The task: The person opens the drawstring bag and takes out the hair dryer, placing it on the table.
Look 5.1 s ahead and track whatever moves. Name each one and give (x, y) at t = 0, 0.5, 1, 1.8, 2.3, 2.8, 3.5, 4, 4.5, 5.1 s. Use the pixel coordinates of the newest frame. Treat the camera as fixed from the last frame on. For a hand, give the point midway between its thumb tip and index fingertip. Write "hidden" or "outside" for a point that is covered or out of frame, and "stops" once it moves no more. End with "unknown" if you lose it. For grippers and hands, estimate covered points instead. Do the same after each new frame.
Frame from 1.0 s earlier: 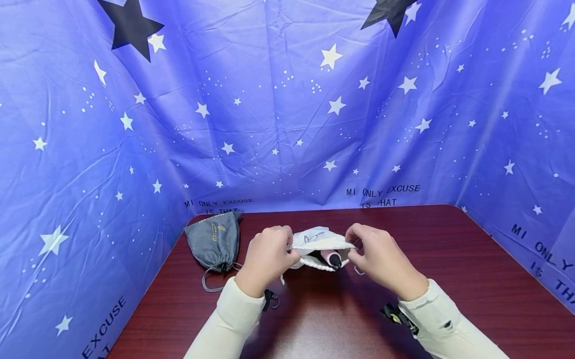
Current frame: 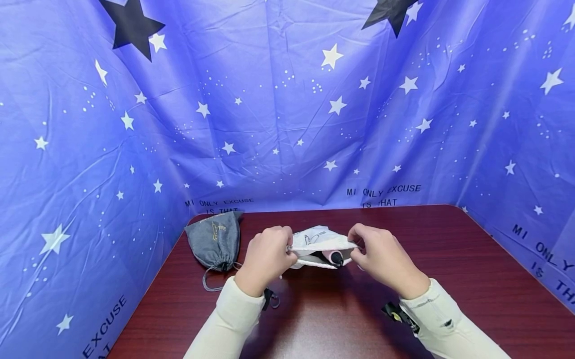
white drawstring bag: (317, 243) (318, 244) (318, 244) (318, 244) (317, 247) (314, 247) (314, 249) (312, 251) stops
pink hair dryer with black cord: (332, 256) (333, 255) (334, 257) (337, 260) (337, 264) (329, 265) (336, 268) (339, 274) stops
left hand: (296, 253) (294, 252) (295, 253) (296, 255) (297, 261) (293, 257) (302, 268) (306, 281) (310, 291) (324, 296)
right hand: (363, 248) (363, 247) (365, 249) (364, 251) (361, 252) (353, 257) (361, 258) (362, 263) (365, 268) (360, 273)

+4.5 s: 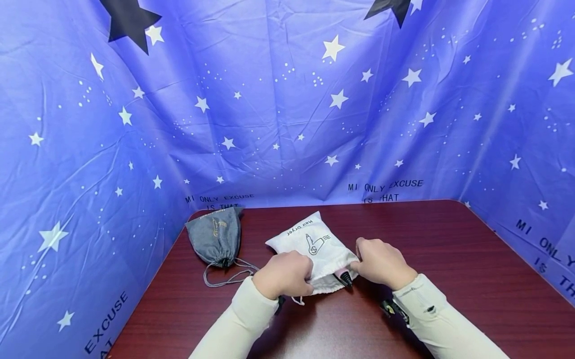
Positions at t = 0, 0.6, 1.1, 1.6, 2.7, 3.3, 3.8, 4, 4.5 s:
pink hair dryer with black cord: (341, 273) (342, 273) (342, 277) hidden hidden hidden hidden hidden (344, 256)
left hand: (311, 287) (325, 293) (299, 249) (286, 239) (281, 247) (280, 247) (276, 243) (275, 242) (269, 240)
right hand: (366, 264) (362, 270) (357, 273) (357, 273) (356, 267) (355, 265) (355, 260) stops

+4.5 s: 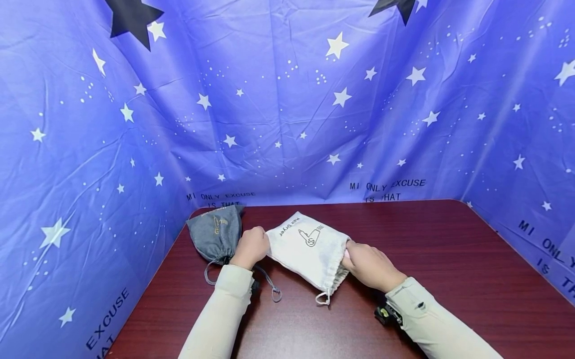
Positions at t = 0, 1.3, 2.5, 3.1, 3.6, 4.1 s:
right hand: (353, 258) (350, 257) (357, 260) (360, 261) (363, 261) (366, 263)

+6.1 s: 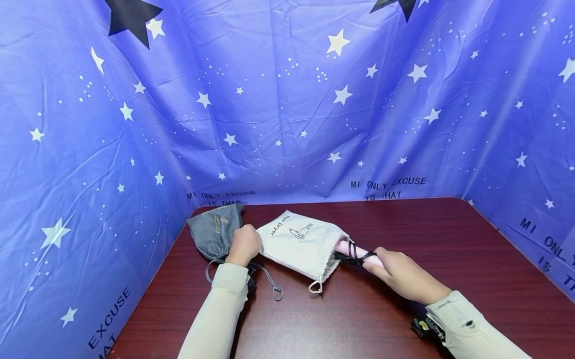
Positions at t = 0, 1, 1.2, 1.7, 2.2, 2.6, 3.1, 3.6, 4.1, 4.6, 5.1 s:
right hand: (379, 267) (382, 268) (383, 268) (387, 272) (388, 274) (387, 275) (389, 274) (389, 274) stops

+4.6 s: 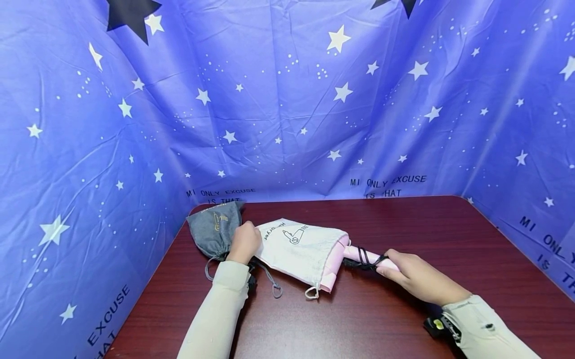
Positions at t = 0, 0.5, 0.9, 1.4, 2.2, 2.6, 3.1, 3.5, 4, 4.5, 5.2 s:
pink hair dryer with black cord: (347, 253) (347, 253) (348, 254) (350, 254) (351, 256) (352, 256) (353, 258) (358, 258) (359, 258) (364, 249) (378, 236)
left hand: (262, 232) (263, 230) (264, 229) (265, 228) (266, 227) (267, 228) (267, 227) (260, 226) (260, 227) (267, 233) (288, 247)
right hand: (391, 271) (393, 270) (394, 270) (396, 269) (398, 270) (398, 271) (399, 272) (404, 272) (406, 271) (410, 266) (424, 257)

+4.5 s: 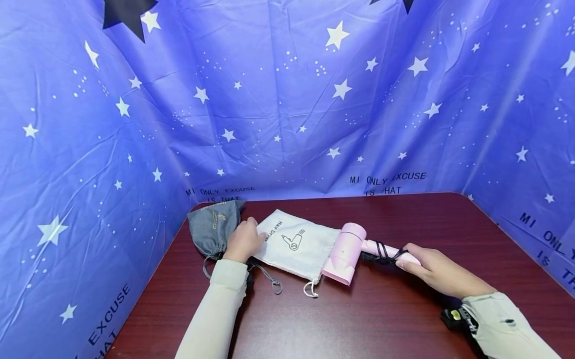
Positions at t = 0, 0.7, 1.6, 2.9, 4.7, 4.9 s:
white drawstring bag: (296, 246) (297, 245) (296, 247) (309, 254) (320, 259) (320, 259)
pink hair dryer with black cord: (364, 247) (378, 234) (416, 217) (451, 210) (460, 208) (460, 208)
left hand: (267, 232) (288, 245) (299, 258) (310, 263) (320, 264) (320, 263)
right hand: (410, 264) (423, 254) (452, 244) (481, 238) (473, 220) (423, 222)

